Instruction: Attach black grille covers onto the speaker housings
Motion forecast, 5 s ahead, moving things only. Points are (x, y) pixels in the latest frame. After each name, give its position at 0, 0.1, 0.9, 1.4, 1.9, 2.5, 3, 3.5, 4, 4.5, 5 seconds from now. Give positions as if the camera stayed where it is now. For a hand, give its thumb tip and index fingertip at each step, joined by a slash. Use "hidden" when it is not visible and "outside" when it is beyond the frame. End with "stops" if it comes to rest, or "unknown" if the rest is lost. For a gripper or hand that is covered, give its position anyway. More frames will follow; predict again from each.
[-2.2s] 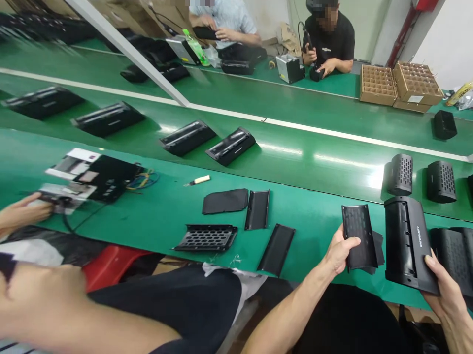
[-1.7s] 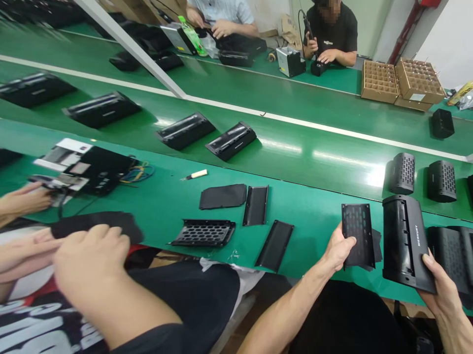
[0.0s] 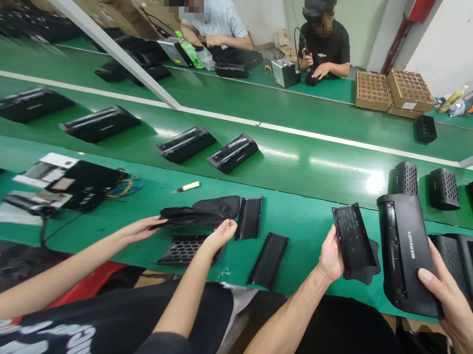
black speaker housing: (407, 254) (400, 250) (375, 238) (383, 234) (385, 235) (368, 279) (371, 285) (363, 282) (366, 277) (365, 268) (365, 258)
black perforated grille cover: (355, 241) (356, 236) (356, 243) (371, 237) (377, 242) (367, 295) (371, 305) (362, 287) (366, 275) (365, 266) (365, 257)
left hand: (338, 222)/(357, 228) (340, 222)/(361, 224) (349, 223)/(377, 222) (361, 217)/(389, 220) unknown
right hand: (418, 262)/(421, 237) (407, 260)/(418, 230) (378, 251)/(394, 216) (385, 245)/(404, 211) (417, 260)/(412, 224) (401, 296)/(397, 263) (406, 305)/(396, 265) (388, 272)/(380, 274) (380, 267)/(379, 278) (387, 267)/(381, 260) (388, 259)/(380, 251)

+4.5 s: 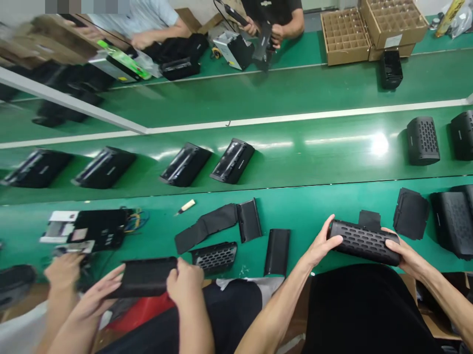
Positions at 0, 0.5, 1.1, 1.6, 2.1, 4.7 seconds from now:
black speaker housing: (364, 243) (360, 234) (363, 228) (359, 222) (366, 228) (362, 167)
black perforated grille cover: (364, 241) (360, 232) (363, 217) (359, 212) (367, 220) (366, 164)
black perforated grille cover: (278, 252) (278, 252) (278, 252) (278, 252) (278, 252) (317, 242)
left hand: (340, 235)/(334, 215) (341, 247)/(330, 211) (337, 224)/(335, 210) unknown
right hand: (384, 239)/(381, 230) (385, 231)/(379, 222) (383, 233)/(384, 214) (381, 230)/(381, 208) (383, 234)/(385, 217) unknown

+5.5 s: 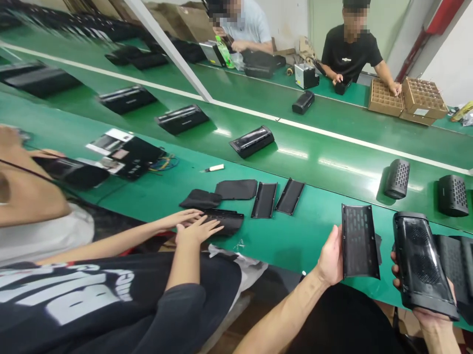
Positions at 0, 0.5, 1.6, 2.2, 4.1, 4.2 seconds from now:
black speaker housing: (421, 264) (408, 259) (376, 227) (385, 220) (382, 249) (385, 248)
black perforated grille cover: (360, 241) (356, 236) (363, 231) (376, 227) (375, 229) (380, 231)
left hand: (340, 221)/(368, 229) (337, 222)/(353, 218) (356, 213)/(377, 208) (366, 208)/(384, 208) (303, 209)/(299, 197) (324, 221)/(320, 203)
right hand: (434, 262)/(406, 247) (424, 264)/(410, 266) (383, 230)/(398, 200) (394, 228)/(405, 195) (410, 273)/(411, 225) (409, 267)/(410, 229)

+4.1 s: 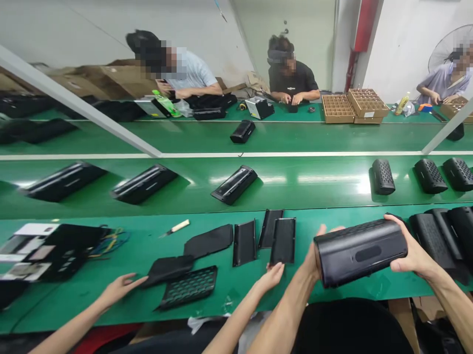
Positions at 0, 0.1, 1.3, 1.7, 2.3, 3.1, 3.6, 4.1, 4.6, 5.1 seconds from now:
black speaker housing: (360, 252) (365, 248) (356, 244) (357, 248) (358, 258) (359, 246) (346, 198) (352, 175) (370, 171) (370, 171)
black perforated grille cover: (358, 231) (364, 232) (357, 229) (357, 261) (358, 260) (359, 244) (349, 196) (354, 173) (371, 169) (371, 169)
black perforated grille cover: (283, 241) (283, 241) (283, 241) (283, 241) (283, 241) (283, 241) (283, 241) (283, 241) (319, 233) (315, 246)
left hand: (287, 238)/(278, 227) (310, 242)/(301, 226) (328, 251)/(323, 225) (333, 247)/(329, 230) (336, 242)/(332, 238) (343, 249)/(331, 231) (274, 250)/(274, 257) (279, 252)/(283, 257) (301, 249)/(306, 249) (290, 231)/(316, 229)
right hand: (390, 263)/(385, 217) (389, 258)/(386, 220) (383, 260)/(382, 230) (381, 247)/(377, 235) (377, 251)/(374, 250) (378, 240)/(373, 248) (359, 201)/(357, 209) (359, 181)/(359, 182) (320, 219)/(319, 221) (312, 226)/(310, 231)

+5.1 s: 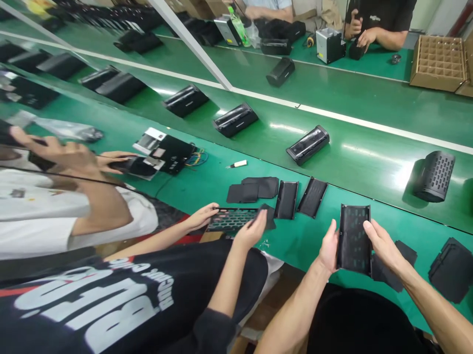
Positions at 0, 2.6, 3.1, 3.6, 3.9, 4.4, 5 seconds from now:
black speaker housing: (308, 144) (456, 243) (465, 280) (430, 282) (419, 278) (424, 254) outside
black perforated grille cover: (355, 239) (351, 233) (390, 245) (390, 260) (395, 265) (409, 248) (456, 302)
left hand: (336, 217)/(362, 224) (327, 217)/(362, 218) (366, 227)/(413, 240) (383, 234)/(433, 238) (382, 235)/(438, 239) (387, 222)/(432, 220) (414, 276)/(416, 192)
right hand: (363, 223)/(355, 224) (457, 234)/(418, 205) outside (436, 278)/(449, 222) (424, 275)/(438, 222) unknown

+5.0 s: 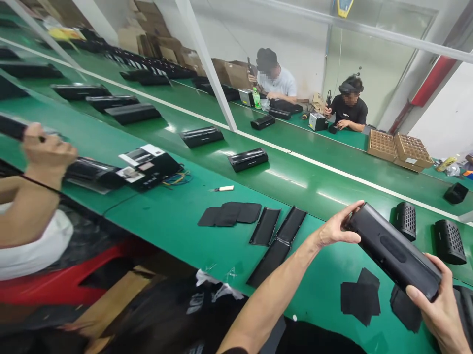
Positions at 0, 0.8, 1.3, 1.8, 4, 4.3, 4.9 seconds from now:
black speaker housing: (394, 252) (387, 255) (369, 262) (378, 270) (359, 288) (358, 280) (356, 265)
black perforated grille cover: (387, 264) (380, 276) (357, 254) (382, 257) (359, 287) (359, 278) (356, 263)
right hand: (404, 282)/(422, 257) (368, 281)/(415, 241) (372, 291)/(381, 240) (402, 302)/(409, 270) (378, 279)/(374, 287) (378, 277)/(373, 285) (375, 274)/(371, 272)

